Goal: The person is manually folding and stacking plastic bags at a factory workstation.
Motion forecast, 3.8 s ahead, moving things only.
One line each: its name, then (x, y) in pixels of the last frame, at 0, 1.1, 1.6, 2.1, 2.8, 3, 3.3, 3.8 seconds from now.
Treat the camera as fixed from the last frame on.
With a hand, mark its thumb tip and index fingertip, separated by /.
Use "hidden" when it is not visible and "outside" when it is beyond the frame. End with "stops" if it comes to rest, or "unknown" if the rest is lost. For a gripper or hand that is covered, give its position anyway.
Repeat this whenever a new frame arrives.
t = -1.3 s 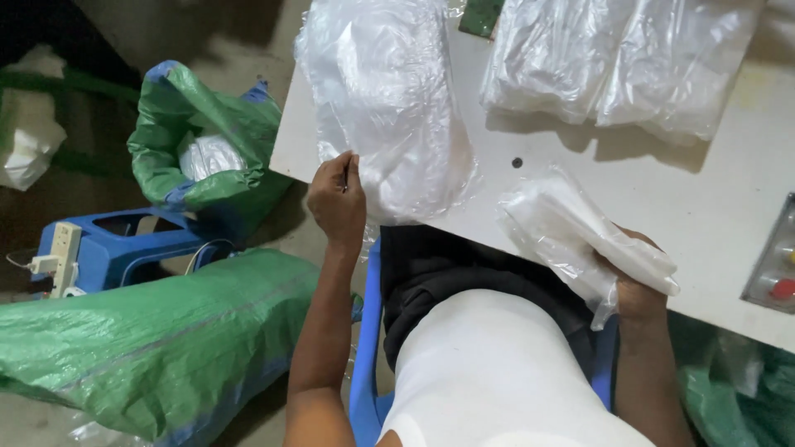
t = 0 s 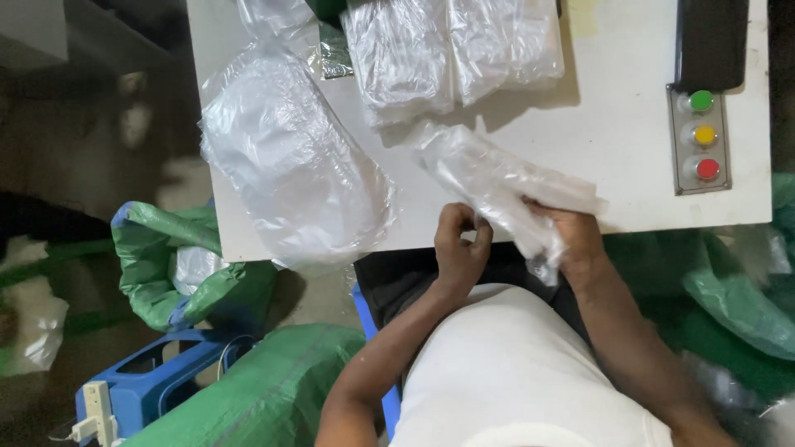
small bundle of clear plastic bags: (503, 189) (531, 181) (507, 191) (506, 225) (487, 235) (457, 194) (426, 164) (446, 160)
left hand: (479, 215)/(475, 217) (473, 225)/(473, 188) (486, 217)/(474, 193) (503, 187)/(492, 174) (480, 216)/(472, 218) (440, 197)/(436, 196) (429, 194)/(423, 184) (479, 181)/(483, 178)
right hand: (527, 199)/(528, 190) (457, 180)/(458, 145) (515, 185)/(525, 155) (520, 177)/(519, 172) (527, 201)/(529, 200) outside outside (604, 58)/(600, 67)

